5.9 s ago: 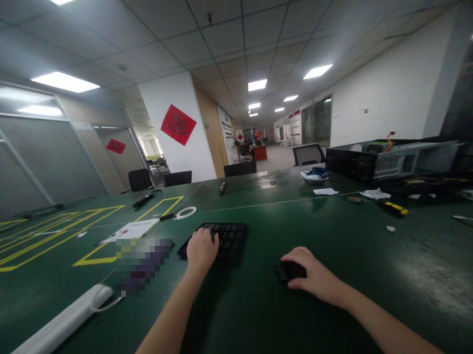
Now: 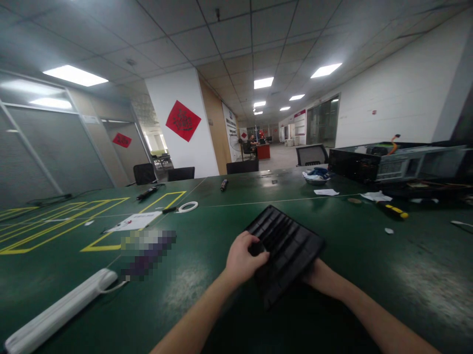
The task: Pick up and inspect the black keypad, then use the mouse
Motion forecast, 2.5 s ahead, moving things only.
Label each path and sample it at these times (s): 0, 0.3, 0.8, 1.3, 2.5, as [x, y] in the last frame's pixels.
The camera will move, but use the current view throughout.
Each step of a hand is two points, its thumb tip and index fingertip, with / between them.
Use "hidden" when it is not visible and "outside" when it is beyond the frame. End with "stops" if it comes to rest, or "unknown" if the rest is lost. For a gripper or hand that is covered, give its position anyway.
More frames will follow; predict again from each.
black keypad: [283, 252] [225, 219] [222, 224] stops
black computer mouse: hidden [287, 262] [287, 263] [317, 227] [305, 239]
left hand: [263, 252]/[258, 245] [226, 223]/[217, 227] [214, 247]/[213, 250] [212, 266]/[208, 269] [199, 252]/[193, 273]
right hand: [289, 276]/[282, 258] [288, 276]/[281, 257] [288, 277]/[281, 258] [315, 236]/[315, 224] [305, 245]/[302, 234]

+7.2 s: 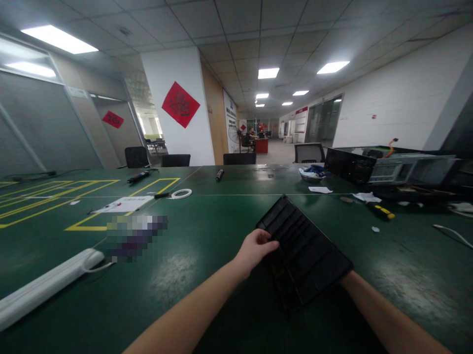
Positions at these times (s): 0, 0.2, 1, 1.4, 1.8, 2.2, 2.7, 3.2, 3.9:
black keypad: [303, 252] [303, 252] [206, 222] [205, 220] [205, 220] [205, 220] [205, 220] [205, 220] [211, 217]
black computer mouse: hidden hidden [289, 252] [289, 252] [288, 250] [331, 226] [392, 255] [362, 235] [309, 228]
left hand: [276, 245]/[271, 240] [284, 261]/[276, 243] [211, 221]/[194, 223] [224, 227]/[218, 224] [225, 280]/[224, 273] [225, 280]/[223, 266] [222, 275]/[219, 261] [209, 266]/[205, 275] [215, 218]/[207, 220]

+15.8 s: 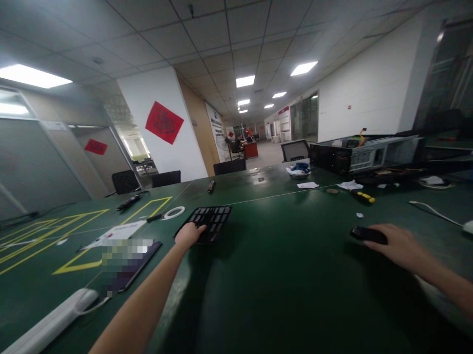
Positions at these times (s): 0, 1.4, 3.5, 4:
black keypad: [207, 223] hidden [295, 275] [295, 274]
left hand: [206, 226]/[199, 232] [245, 262]/[245, 255] [264, 269]/[272, 271] [268, 271]/[264, 262]

